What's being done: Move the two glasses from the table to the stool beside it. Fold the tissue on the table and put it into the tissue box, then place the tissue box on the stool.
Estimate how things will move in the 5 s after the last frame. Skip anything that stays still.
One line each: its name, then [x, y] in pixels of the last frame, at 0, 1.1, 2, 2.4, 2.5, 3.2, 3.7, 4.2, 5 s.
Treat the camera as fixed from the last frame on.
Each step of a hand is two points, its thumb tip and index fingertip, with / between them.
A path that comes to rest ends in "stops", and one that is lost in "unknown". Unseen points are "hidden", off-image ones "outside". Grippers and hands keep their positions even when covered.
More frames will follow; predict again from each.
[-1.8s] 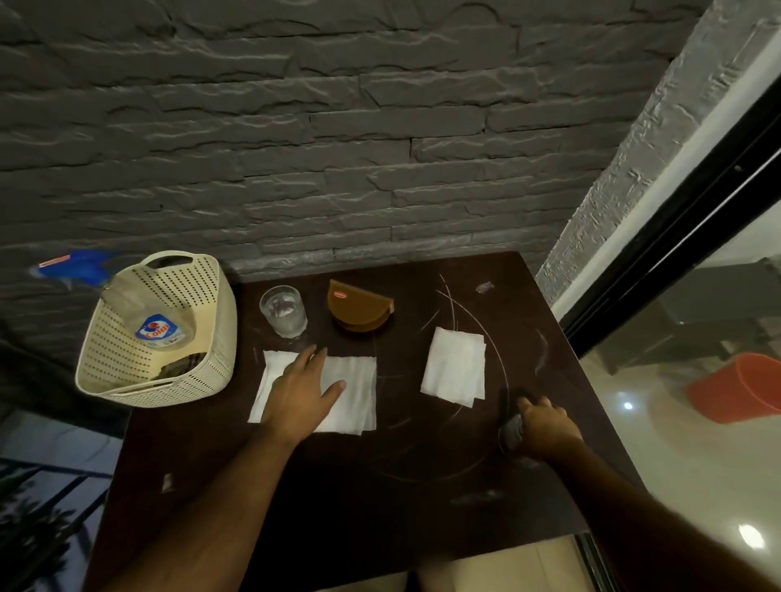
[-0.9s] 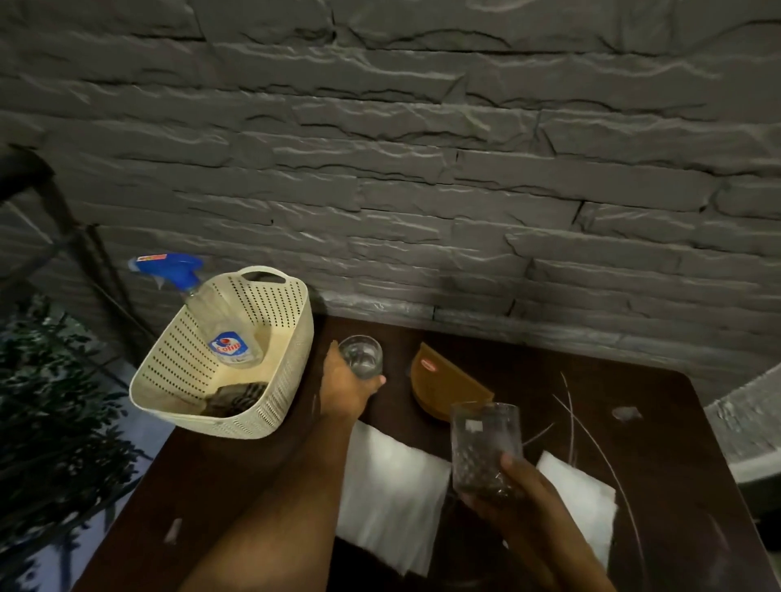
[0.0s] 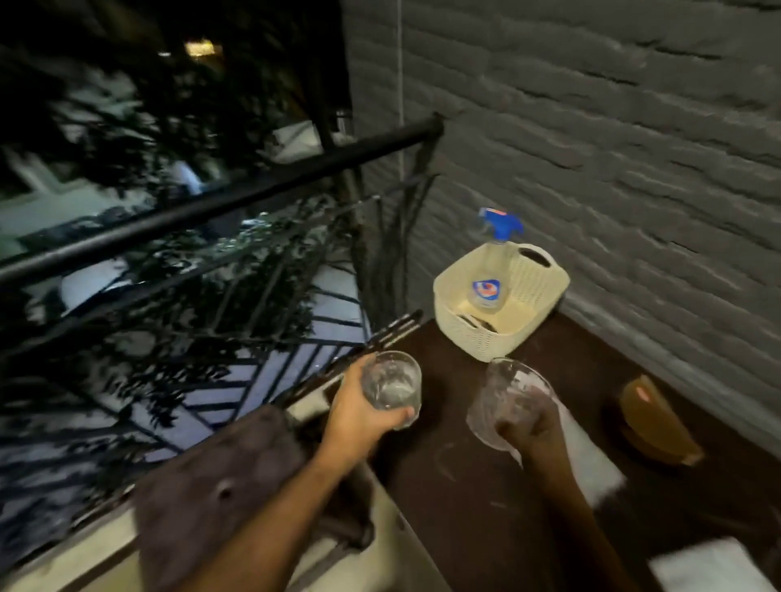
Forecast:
clear drinking glass: [392, 387] [122, 485] [145, 490] [145, 490] [145, 490] hidden hidden hidden hidden
clear drinking glass: [508, 404] [205, 441] [229, 445] [229, 445] [229, 445] hidden hidden hidden hidden
large white tissue: [574, 449] [574, 449] [574, 449] [574, 449] [574, 449] [574, 449] [541, 438] [550, 443] [544, 466]
small folded white tissue: [711, 570] [711, 570] [711, 570] [711, 570] [711, 570] [711, 570] [711, 570] [711, 570] [739, 586]
left hand: [408, 415]/[372, 361] [151, 496]/[110, 476] [164, 462]/[125, 448] [334, 416]/[328, 390] [394, 419]/[388, 390] [506, 405]/[498, 379] [506, 423]/[493, 403] [525, 444]/[513, 421] [512, 451]/[501, 441]
right hand: [472, 422]/[495, 384] [204, 448]/[199, 429] [225, 447]/[241, 410] [378, 425]/[402, 391] [456, 431]/[479, 401] [591, 496]/[607, 494] [558, 467]/[585, 485] [595, 481]/[611, 482] [686, 562]/[696, 571]

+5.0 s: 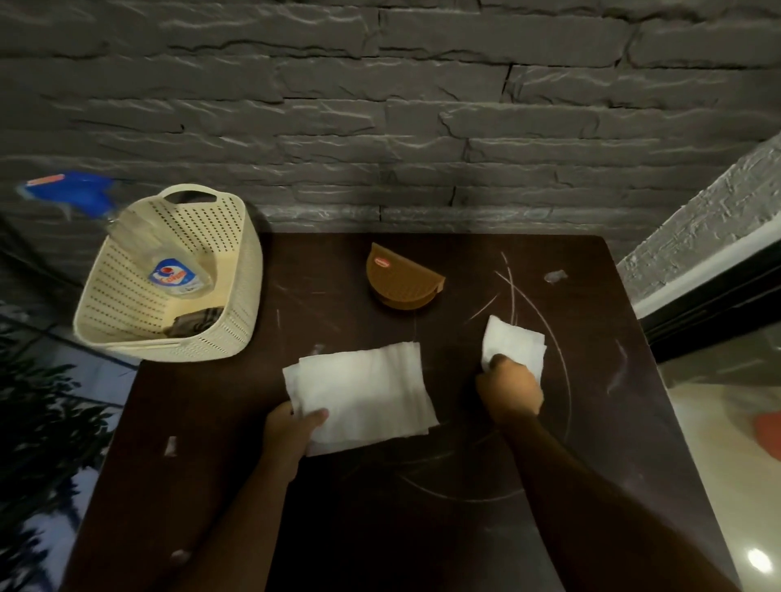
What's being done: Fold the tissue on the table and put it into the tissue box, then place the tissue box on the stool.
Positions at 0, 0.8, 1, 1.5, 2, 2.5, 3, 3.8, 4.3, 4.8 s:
large white tissue: [361, 395] [338, 398] [340, 398] [343, 396] [394, 368] [403, 391] [401, 372] [362, 410] [366, 415] [366, 415]
small folded white tissue: [514, 350] [384, 371] [382, 383] [382, 380] hidden hidden hidden hidden hidden hidden
brown semicircular tissue holder: [403, 278] [403, 278] [403, 278] [403, 278] [403, 278] [403, 278] [403, 278] [392, 275] [414, 298] [457, 345]
left hand: [327, 413]/[315, 410] [330, 414]/[318, 409] [329, 414]/[314, 409] [326, 412]/[309, 406] [391, 390]/[393, 360] [376, 376]/[358, 358] [390, 372]/[389, 359] [324, 383]/[309, 386] [380, 310]/[381, 274] [411, 344]/[406, 321]
right hand: [483, 372]/[491, 368] [359, 417]/[360, 422] [358, 423]/[362, 427] [354, 401]/[362, 396] [398, 398]/[385, 393] [413, 388]/[435, 368] [402, 356]/[417, 354] [396, 314]/[406, 273] [440, 305]/[430, 294] [492, 336]/[482, 326]

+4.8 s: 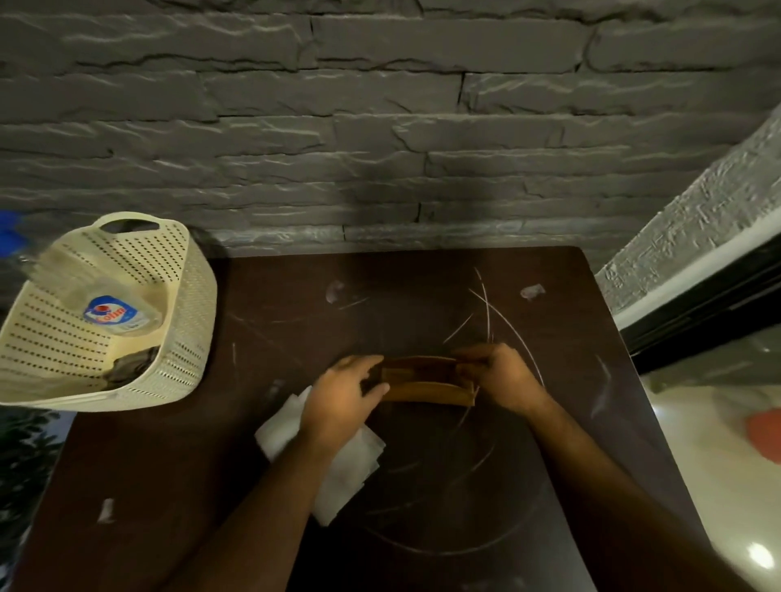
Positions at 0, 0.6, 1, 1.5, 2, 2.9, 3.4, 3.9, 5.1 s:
large white tissue: [332, 461] [331, 461] [334, 424] [430, 340] [429, 368] [431, 394] [430, 386] [429, 386] outside
brown semicircular tissue holder: [425, 381] [425, 399] [425, 399] [425, 399] [425, 399] [425, 399] [430, 409] [432, 410] outside
left hand: [377, 378]/[371, 352] [307, 447]/[279, 429] [328, 430]/[331, 405] [395, 353]/[392, 329] [397, 396]/[376, 336] [394, 398]/[410, 377] [400, 375]/[389, 390] [410, 407]/[409, 356] outside
right hand: [466, 365]/[454, 354] [374, 449]/[382, 446] [362, 429]/[370, 422] [470, 357]/[467, 337] [459, 392]/[482, 330] [451, 409]/[447, 378] [467, 377]/[469, 385] [450, 404]/[443, 357] outside

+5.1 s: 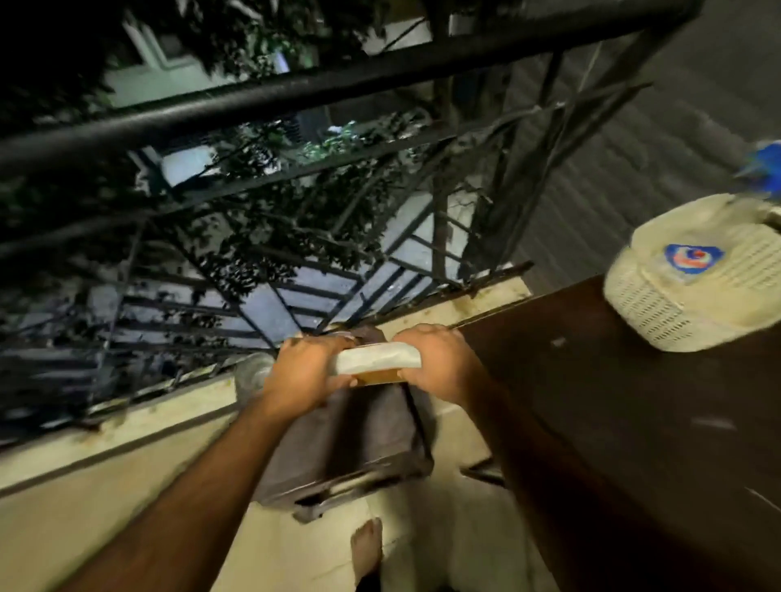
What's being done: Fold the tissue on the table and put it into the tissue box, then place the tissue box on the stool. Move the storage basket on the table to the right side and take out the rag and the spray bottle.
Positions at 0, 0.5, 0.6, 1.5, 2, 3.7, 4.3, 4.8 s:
large white tissue: [376, 358] [300, 421] [304, 423] [327, 431] stops
brown semicircular tissue holder: [377, 375] [287, 427] [291, 428] hidden hidden hidden hidden hidden
cream perforated storage basket: [696, 275] [696, 275] [696, 275] [696, 275] [696, 275] outside outside outside
clear spray bottle with blue trigger: [716, 236] [716, 236] [716, 236] [716, 236] [716, 236] outside outside outside
checkered rag: [690, 304] [690, 304] [690, 304] [690, 304] [690, 304] outside outside outside
left hand: [355, 383]/[354, 346] [289, 438]/[289, 412] [293, 440]/[293, 415] [540, 337]/[536, 326] [717, 264]/[716, 252] outside outside unknown
right hand: [399, 374]/[392, 337] [320, 427]/[318, 408] [322, 423]/[320, 406] [589, 340]/[599, 312] outside outside outside unknown

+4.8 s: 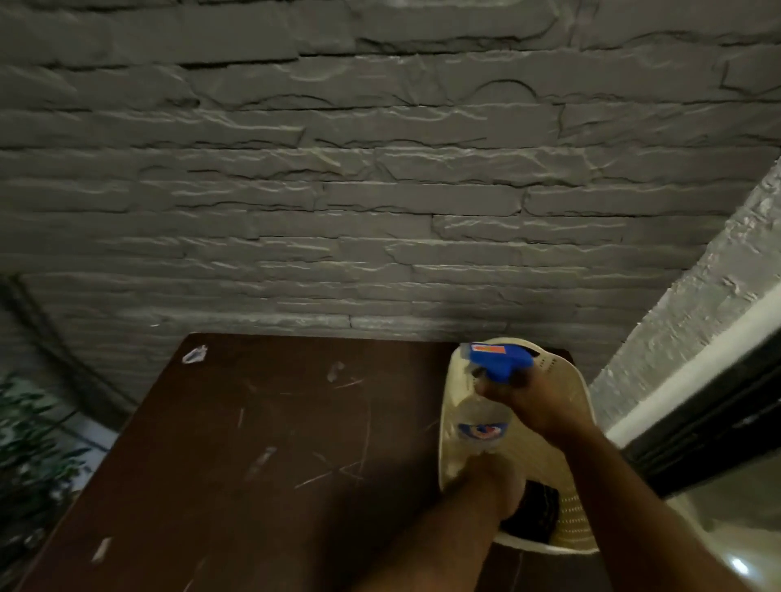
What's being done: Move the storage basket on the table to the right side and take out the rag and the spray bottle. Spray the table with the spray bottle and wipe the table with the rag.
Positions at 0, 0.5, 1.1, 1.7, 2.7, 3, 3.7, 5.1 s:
clear spray bottle with blue trigger: [497, 380] [517, 341] [257, 437] [218, 453] outside outside outside [193, 456]
checkered rag: [533, 511] [531, 494] [144, 476] [48, 472] outside outside outside [138, 372]

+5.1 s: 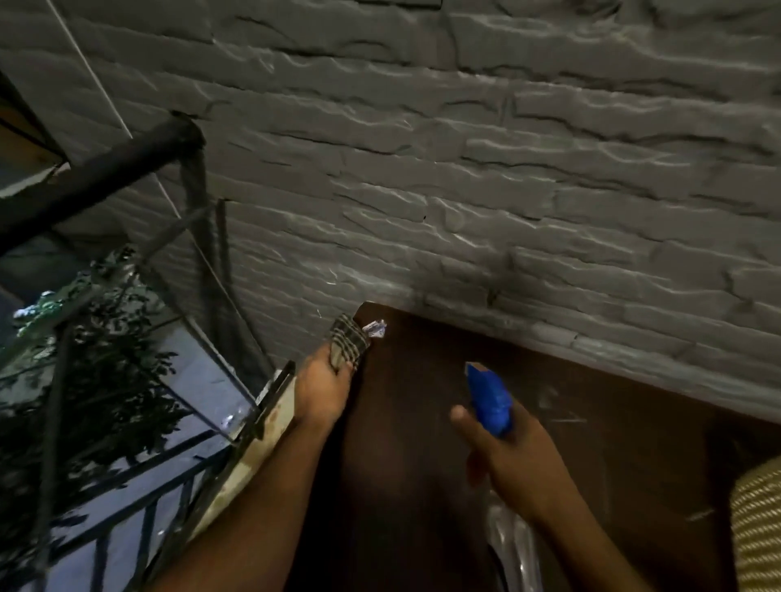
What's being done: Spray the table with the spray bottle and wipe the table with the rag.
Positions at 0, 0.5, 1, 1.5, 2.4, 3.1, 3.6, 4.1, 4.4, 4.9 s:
clear spray bottle with blue trigger: [506, 513] [466, 428] [504, 425] [542, 462] [567, 536] outside outside outside outside outside
checkered rag: [348, 342] [410, 336] [439, 338] [410, 339] [462, 445] [327, 412] [382, 477] [367, 573] [264, 533] outside
left hand: [353, 358]/[340, 344] [398, 343]/[403, 322] [406, 341]/[411, 323] [396, 357]/[402, 342] [424, 432]/[438, 409] [305, 435]/[312, 408] [394, 517]/[404, 490] outside/[373, 557] [268, 572]/[277, 523] outside
right hand: [452, 408]/[468, 420] [438, 372]/[444, 384] [474, 366]/[486, 387] [509, 387]/[515, 411] [508, 453]/[521, 469] [430, 500]/[444, 505] [431, 479]/[447, 492] [428, 587]/[445, 591] outside outside

